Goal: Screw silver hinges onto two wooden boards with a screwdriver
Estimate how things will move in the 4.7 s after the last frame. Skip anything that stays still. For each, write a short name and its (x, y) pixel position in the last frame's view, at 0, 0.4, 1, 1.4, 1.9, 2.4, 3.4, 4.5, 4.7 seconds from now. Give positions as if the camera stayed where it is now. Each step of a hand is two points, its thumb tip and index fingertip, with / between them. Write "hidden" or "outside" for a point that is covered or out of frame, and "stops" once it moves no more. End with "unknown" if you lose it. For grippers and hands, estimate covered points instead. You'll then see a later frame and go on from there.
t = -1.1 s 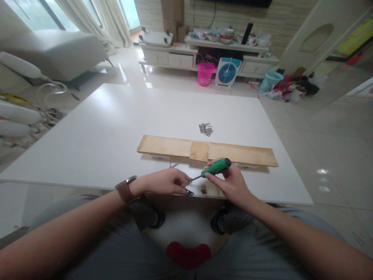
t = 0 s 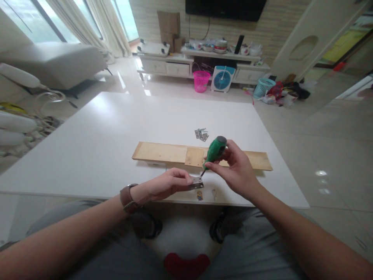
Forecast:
green-handled screwdriver: (214, 152) (216, 150) (221, 146) (217, 148) (219, 147) (219, 148) (219, 149) (213, 149) (214, 150)
silver hinge: (197, 184) (201, 180) (202, 177) (196, 178) (196, 177) (195, 174) hidden hidden (173, 172)
small square wooden board: (195, 156) (195, 156) (195, 156) (195, 156) (195, 156) (195, 156) (194, 156) (172, 154) (172, 155)
left hand: (196, 184)/(188, 186) (199, 180)/(193, 183) (201, 179)/(196, 180) (197, 175)/(193, 177) (199, 175)/(192, 176) (196, 172)/(194, 170) (191, 162)/(193, 168) (176, 166)/(177, 170) (185, 178)/(185, 183)
right hand: (202, 164)/(211, 155) (204, 161)/(213, 151) (210, 159)/(221, 141) (209, 158)/(217, 141) (210, 157)/(220, 140) (210, 158)/(220, 141) (210, 159)/(220, 143) (206, 158)/(213, 142) (206, 159)/(214, 143)

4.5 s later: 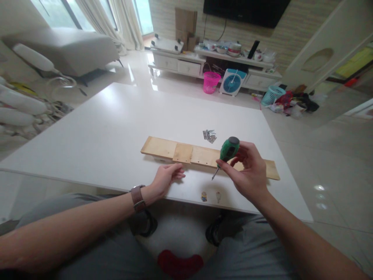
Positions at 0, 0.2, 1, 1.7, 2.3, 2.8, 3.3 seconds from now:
silver hinge: hidden (179, 170) (188, 185) hidden hidden hidden (190, 180)
left hand: (182, 165)/(183, 169) (191, 177)/(190, 182) (185, 182)/(189, 184) (175, 175)/(175, 181) (178, 175)/(179, 180) (185, 181)/(185, 184) (189, 183)/(189, 183)

